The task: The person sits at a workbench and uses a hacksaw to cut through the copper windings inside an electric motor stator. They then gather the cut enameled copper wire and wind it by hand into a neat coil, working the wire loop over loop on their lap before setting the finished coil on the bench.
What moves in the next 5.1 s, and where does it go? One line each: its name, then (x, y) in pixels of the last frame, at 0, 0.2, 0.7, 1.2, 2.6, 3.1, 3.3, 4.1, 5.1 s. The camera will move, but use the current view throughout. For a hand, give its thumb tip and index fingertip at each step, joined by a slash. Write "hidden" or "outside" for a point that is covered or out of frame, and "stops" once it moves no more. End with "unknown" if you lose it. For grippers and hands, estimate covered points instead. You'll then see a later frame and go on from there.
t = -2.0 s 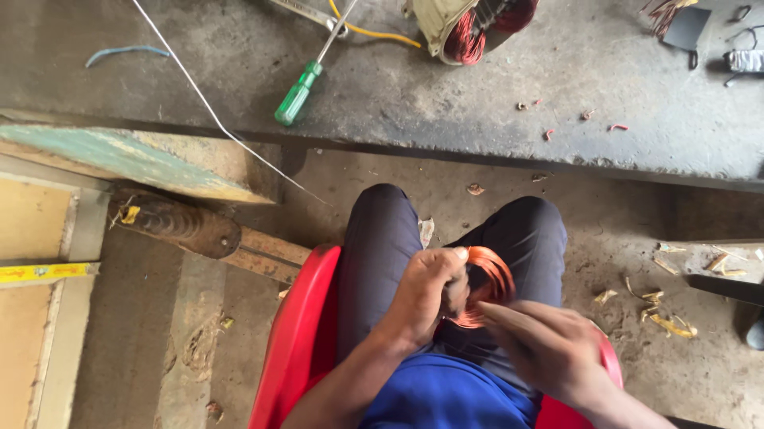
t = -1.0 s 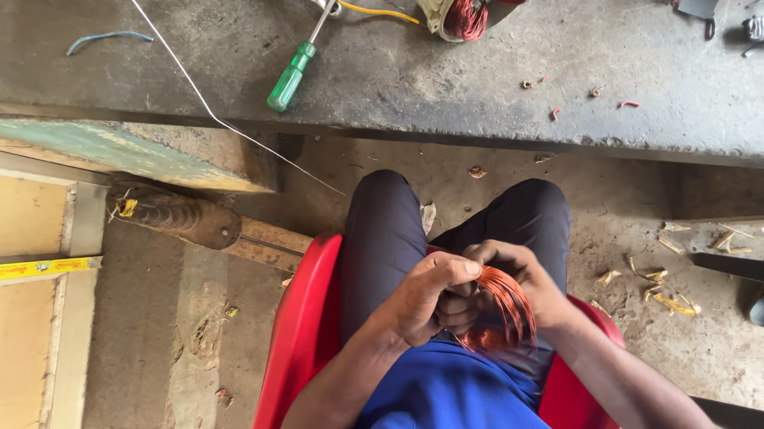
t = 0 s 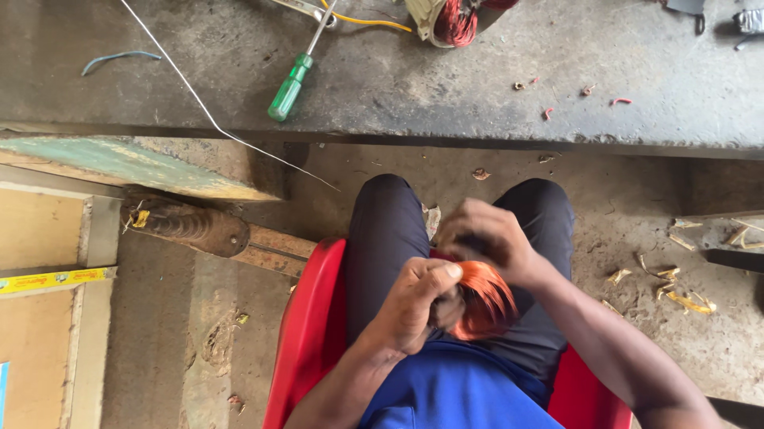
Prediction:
large copper wire coil: (481, 299) (468, 292) (480, 301) (436, 274) (497, 255) (473, 256) (474, 251) (471, 264) (518, 255)
pale green finned motor stator: (451, 14) (451, 14) (451, 14) (451, 14) (451, 14) outside outside (512, 4) outside
left hand: (452, 269)/(432, 298) (445, 266)/(427, 302) (475, 301)/(460, 326) (420, 278)/(418, 304) (491, 104)/(452, 67) outside outside (518, 26)/outside outside
right hand: (451, 256)/(452, 246) (444, 208)/(445, 202) (499, 281)/(482, 241) (512, 285)/(522, 280) (504, 287)/(503, 288) (481, 280)/(485, 283) (482, 273)/(490, 281) (479, 288)/(487, 292) (531, 284)/(528, 279)

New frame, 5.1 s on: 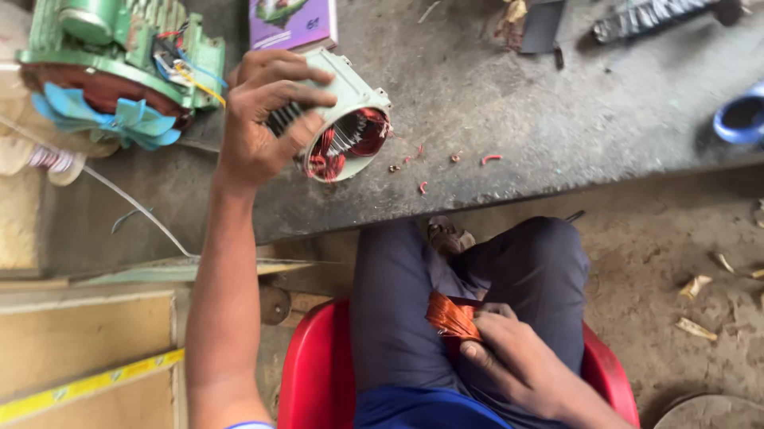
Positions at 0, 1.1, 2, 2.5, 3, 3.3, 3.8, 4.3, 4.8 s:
large copper wire coil: (452, 318) (448, 336) (442, 325) (450, 305) (454, 303) (450, 309) (462, 313) (493, 362) (467, 322)
left hand: (316, 122)/(324, 102) (325, 165)/(275, 141) (331, 156)/(276, 133) (302, 154)/(286, 137) (340, 157)/(272, 135) (342, 163)/(278, 133) (424, 294)/(389, 246) (485, 368)/(495, 361) (385, 289)/(415, 313)
right hand: (465, 349)/(470, 341) (458, 372)/(468, 355) (449, 357)/(463, 350) (463, 326)/(475, 327) (465, 325)/(479, 330) (461, 330)/(472, 333) (482, 333)/(465, 328) (543, 377)/(492, 363) (572, 303)/(529, 239)

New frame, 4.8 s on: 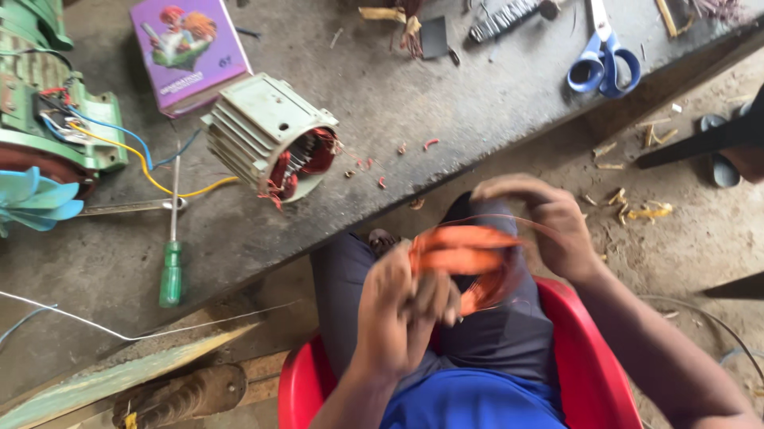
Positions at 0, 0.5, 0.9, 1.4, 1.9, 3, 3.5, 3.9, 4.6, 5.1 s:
large copper wire coil: (468, 265) (414, 309) (402, 314) (400, 323) (420, 281) (503, 87) (494, 92) (483, 91) (507, 79) (507, 79)
small copper wire coil: hidden hidden hidden hidden hidden hidden hidden (479, 20) (468, 91) (481, 127)
left hand: (391, 263)/(419, 280) (375, 329)/(401, 339) (383, 326)/(399, 344) (375, 327)/(392, 348) (377, 269)/(386, 301) (500, 65)/(471, 70) (511, 94)/(495, 94) (492, 20)/(482, 36) (459, 113)/(474, 99) (477, 151)/(487, 137)
right hand: (533, 224)/(481, 193) (419, 223)/(399, 115) (351, 218)/(380, 133) (395, 150)/(398, 117) (542, 154)/(545, 121) (527, 83)/(547, 48) (538, 113)/(545, 86) (508, 137)/(486, 112) (474, 164)/(474, 140) (468, 179)/(469, 158)

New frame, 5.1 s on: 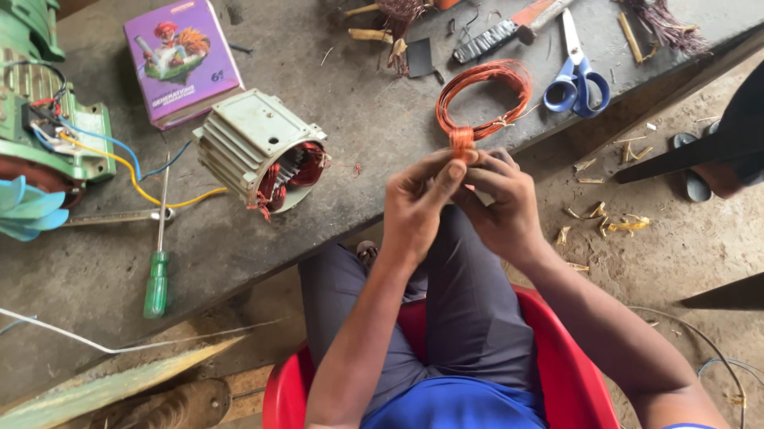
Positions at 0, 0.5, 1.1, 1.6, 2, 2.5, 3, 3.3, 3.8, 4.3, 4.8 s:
small copper wire coil: (462, 145) (435, 168) (450, 196) (456, 191) (443, 207) (447, 190) (464, 232) (443, 225) (413, 225) (413, 239) (405, 246)
left hand: (458, 168)/(468, 155) (441, 178)/(464, 199) (466, 207)/(491, 237) (476, 211)/(492, 210) (454, 223)/(475, 249) (459, 222)/(465, 212) (467, 275)/(485, 278) (453, 266)/(479, 276) (413, 268)/(447, 269) (425, 267)/(405, 211) (392, 235)/(412, 206)
right hand: (450, 194)/(451, 174) (457, 218)/(456, 204) (472, 231)/(467, 220) (464, 242)/(461, 218) (461, 261)/(456, 251) (461, 246)/(460, 232) (474, 283)/(470, 279) (468, 267)/(467, 252) (460, 271)/(463, 240) (446, 273)/(450, 259) (443, 270)/(452, 238)

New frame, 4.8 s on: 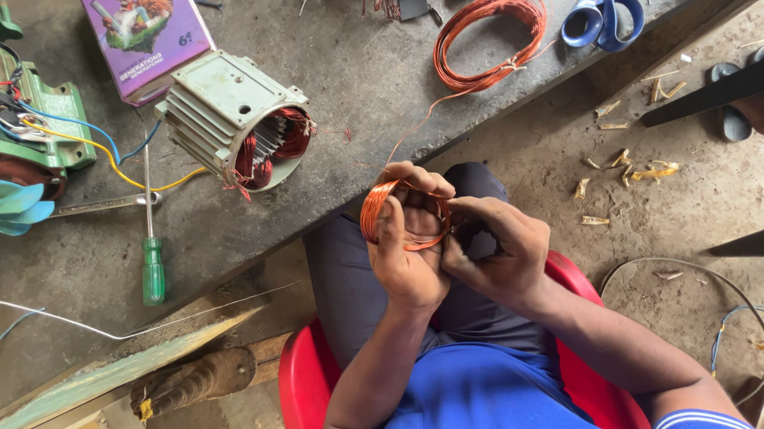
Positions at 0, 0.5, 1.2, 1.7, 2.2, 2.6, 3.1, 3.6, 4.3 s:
small copper wire coil: (403, 214) (404, 210) (436, 191) (494, 235) (491, 269) (464, 258) (462, 232) hidden hidden
left hand: (386, 204)/(408, 169) (379, 195)/(416, 187) (450, 249)/(406, 165) (510, 227)/(460, 239) (448, 197)/(469, 243) (422, 211)/(442, 255) (471, 210)/(441, 236) (439, 180)/(450, 238) (496, 208)/(467, 235)
right hand: (448, 237)/(456, 202) (454, 230)/(456, 203) (473, 222)/(473, 209) (485, 247)/(481, 226) (484, 229)/(466, 250) (464, 239)/(463, 268) (460, 240)/(467, 224) (459, 239)/(459, 239) (485, 257)/(476, 246)

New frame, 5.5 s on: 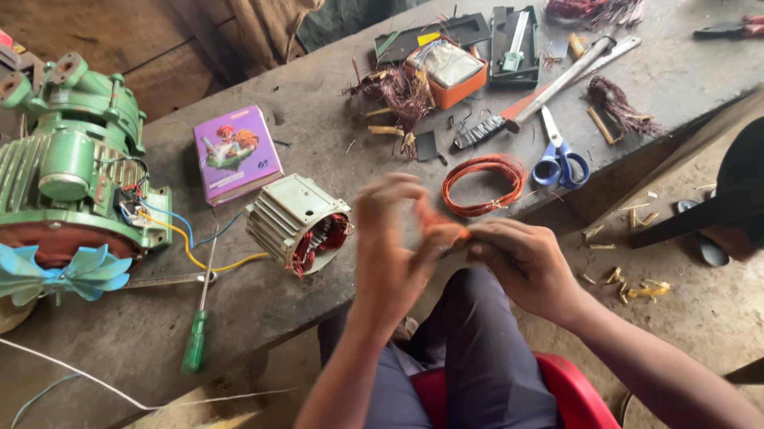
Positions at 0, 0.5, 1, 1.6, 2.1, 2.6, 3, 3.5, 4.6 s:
small copper wire coil: (439, 224) (388, 278) (428, 296) (445, 296) (371, 251) (417, 279) (413, 283) (406, 286) (406, 288)
left hand: (444, 233)/(416, 218) (400, 282)/(400, 253) (429, 330)/(451, 285) (380, 286)/(448, 262) (368, 257)/(377, 210) (419, 284)/(428, 229) (398, 285)/(428, 233) (391, 291)/(426, 262) (392, 292)/(419, 262)
right hand: (476, 252)/(463, 237) (440, 314)/(429, 295) (442, 251)/(409, 263) (474, 295)/(468, 296) (526, 251)/(518, 249) (443, 324)/(464, 265) (449, 325)/(463, 285) (441, 321)/(461, 294) (450, 314)/(462, 298)

